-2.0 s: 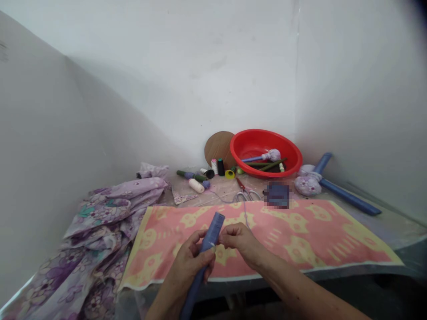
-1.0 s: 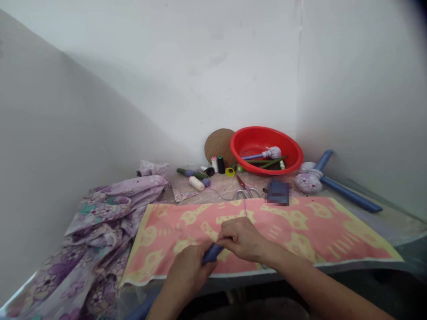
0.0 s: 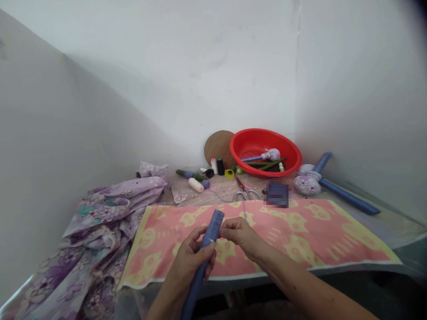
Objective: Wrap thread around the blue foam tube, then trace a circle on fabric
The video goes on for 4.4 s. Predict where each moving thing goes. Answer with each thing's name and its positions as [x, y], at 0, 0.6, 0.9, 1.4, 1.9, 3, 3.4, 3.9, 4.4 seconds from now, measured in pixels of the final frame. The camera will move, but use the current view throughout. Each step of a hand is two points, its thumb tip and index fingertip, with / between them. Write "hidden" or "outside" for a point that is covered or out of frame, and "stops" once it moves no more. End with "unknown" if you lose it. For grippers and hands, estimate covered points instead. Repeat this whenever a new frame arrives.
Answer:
blue foam tube: [202, 265] [200, 264] [201, 251] [210, 261] [210, 256] [203, 250] [203, 249] [196, 265] [196, 264]
left hand: [216, 243]/[213, 232] [214, 242]/[213, 230] [216, 242]/[211, 230] [220, 270]/[227, 254] [227, 261]/[226, 247] [219, 244]/[215, 229] [219, 243]/[216, 231] [206, 239]/[213, 232] [209, 238]/[210, 238]
right hand: [219, 232]/[221, 239] [220, 240]/[220, 248] [222, 244]/[221, 252] [224, 243]/[220, 245] [227, 237]/[230, 240] [222, 241]/[225, 252] [223, 242]/[229, 254] [220, 237]/[219, 245] [221, 235]/[217, 241]

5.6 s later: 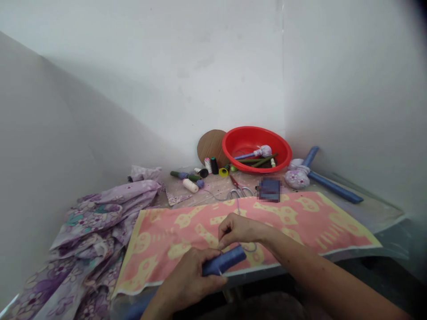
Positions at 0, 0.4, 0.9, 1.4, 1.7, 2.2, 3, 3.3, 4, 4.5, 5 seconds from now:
blue foam tube: hidden [196, 262] [198, 245] [201, 246] [205, 260] [205, 254] [200, 247] [199, 246] [209, 263] [203, 257] [197, 264]
right hand: [220, 248]/[221, 247] [214, 231]/[217, 237] [215, 239]/[213, 244] [215, 240]/[212, 244] [215, 239]/[215, 240] [220, 236]/[225, 241] [215, 237]/[218, 243] [216, 239]/[218, 244] [217, 239]/[218, 241] [220, 234]/[222, 238] [214, 233]/[217, 240]

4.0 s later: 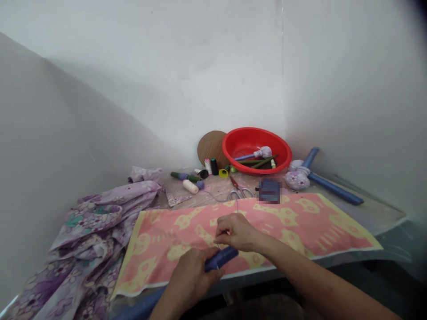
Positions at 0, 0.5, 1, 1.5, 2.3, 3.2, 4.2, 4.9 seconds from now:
blue foam tube: [208, 265] [203, 259] [196, 266] [196, 247] [206, 264] [197, 254] [203, 266] [193, 272]
left hand: [219, 273]/[224, 261] [221, 260]/[220, 249] [211, 241]/[207, 230] [210, 240]/[205, 229] [224, 266]/[227, 258] [213, 244]/[213, 231] [222, 269]/[227, 256] [211, 248]/[213, 230]
right hand: [217, 241]/[217, 243] [219, 235]/[222, 240] [214, 234]/[216, 241] [216, 238]/[219, 246] [220, 239]/[222, 243] [215, 239]/[219, 247] [220, 242]/[221, 244] [213, 233]/[217, 241]

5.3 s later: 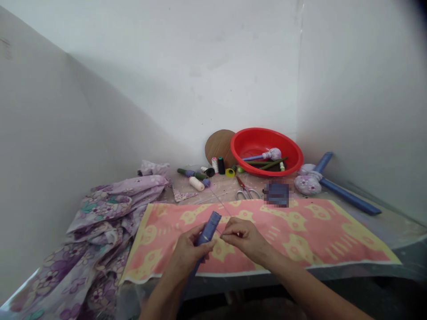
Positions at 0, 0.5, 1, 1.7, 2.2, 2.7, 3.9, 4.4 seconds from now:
blue foam tube: [197, 258] [207, 249] [188, 273] [196, 255] [213, 237] [211, 235] [208, 263] [209, 252]
left hand: [216, 241]/[213, 224] [214, 253]/[215, 238] [225, 271]/[231, 255] [231, 247]/[226, 229] [158, 251]/[162, 235] [179, 248]/[180, 244] [227, 240]/[226, 220] [225, 231]/[223, 217]
right hand: [223, 237]/[224, 242] [222, 241]/[220, 245] [229, 242]/[228, 243] [236, 229]/[239, 230] [247, 212]/[252, 218] [249, 213]/[252, 219] [230, 221]/[233, 226] [234, 206]/[226, 226]

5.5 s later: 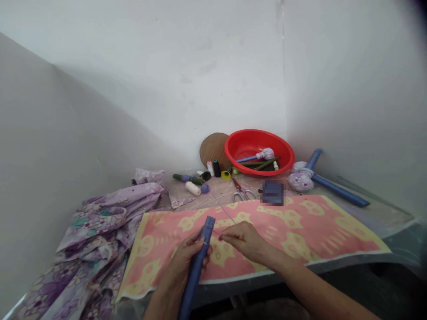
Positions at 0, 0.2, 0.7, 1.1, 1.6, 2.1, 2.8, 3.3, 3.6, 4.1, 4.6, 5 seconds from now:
blue foam tube: [196, 267] [197, 267] [210, 248] [214, 262] [210, 257] [203, 266] [205, 248] [213, 262] [215, 265] [206, 271] [201, 265] [207, 254]
left hand: [205, 240]/[210, 230] [208, 240]/[211, 228] [217, 248]/[217, 233] [221, 266]/[226, 260] [227, 255]/[227, 245] [215, 240]/[216, 232] [216, 243]/[212, 230] [223, 267]/[230, 265] [231, 268]/[235, 265] [221, 245]/[219, 233] [215, 243]/[213, 234] [219, 253]/[222, 244]
right hand: [222, 237]/[225, 248] [223, 239]/[226, 249] [226, 244]/[225, 250] [224, 246]/[224, 249] [226, 237]/[230, 242] [221, 234]/[222, 240] [224, 244]/[227, 251] [224, 246]/[223, 248] [229, 244]/[230, 246] [225, 238]/[229, 247] [227, 248]/[232, 259] [225, 244]/[224, 250]

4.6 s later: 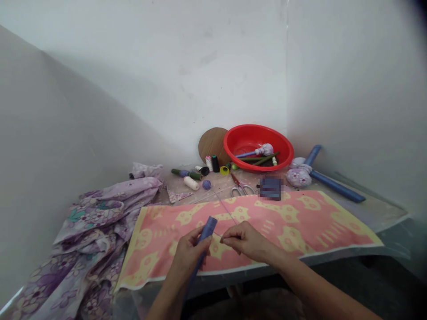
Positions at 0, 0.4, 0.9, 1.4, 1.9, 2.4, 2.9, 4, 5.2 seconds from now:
blue foam tube: [198, 258] [205, 247] [213, 261] [203, 263] [199, 258] [210, 248] [208, 254] [203, 244] [204, 270]
left hand: [212, 237]/[210, 228] [216, 246]/[219, 237] [229, 267]/[234, 266] [218, 237]/[214, 228] [215, 236]/[212, 227] [217, 249]/[220, 244] [225, 257]/[229, 252] [215, 242]/[215, 233] [221, 248]/[218, 235]
right hand: [224, 241]/[228, 252] [222, 238]/[221, 243] [224, 243]/[225, 243] [220, 229]/[224, 237] [223, 238]/[225, 246] [222, 238]/[221, 242] [222, 234]/[225, 238] [221, 241]/[225, 250] [221, 235]/[231, 242]

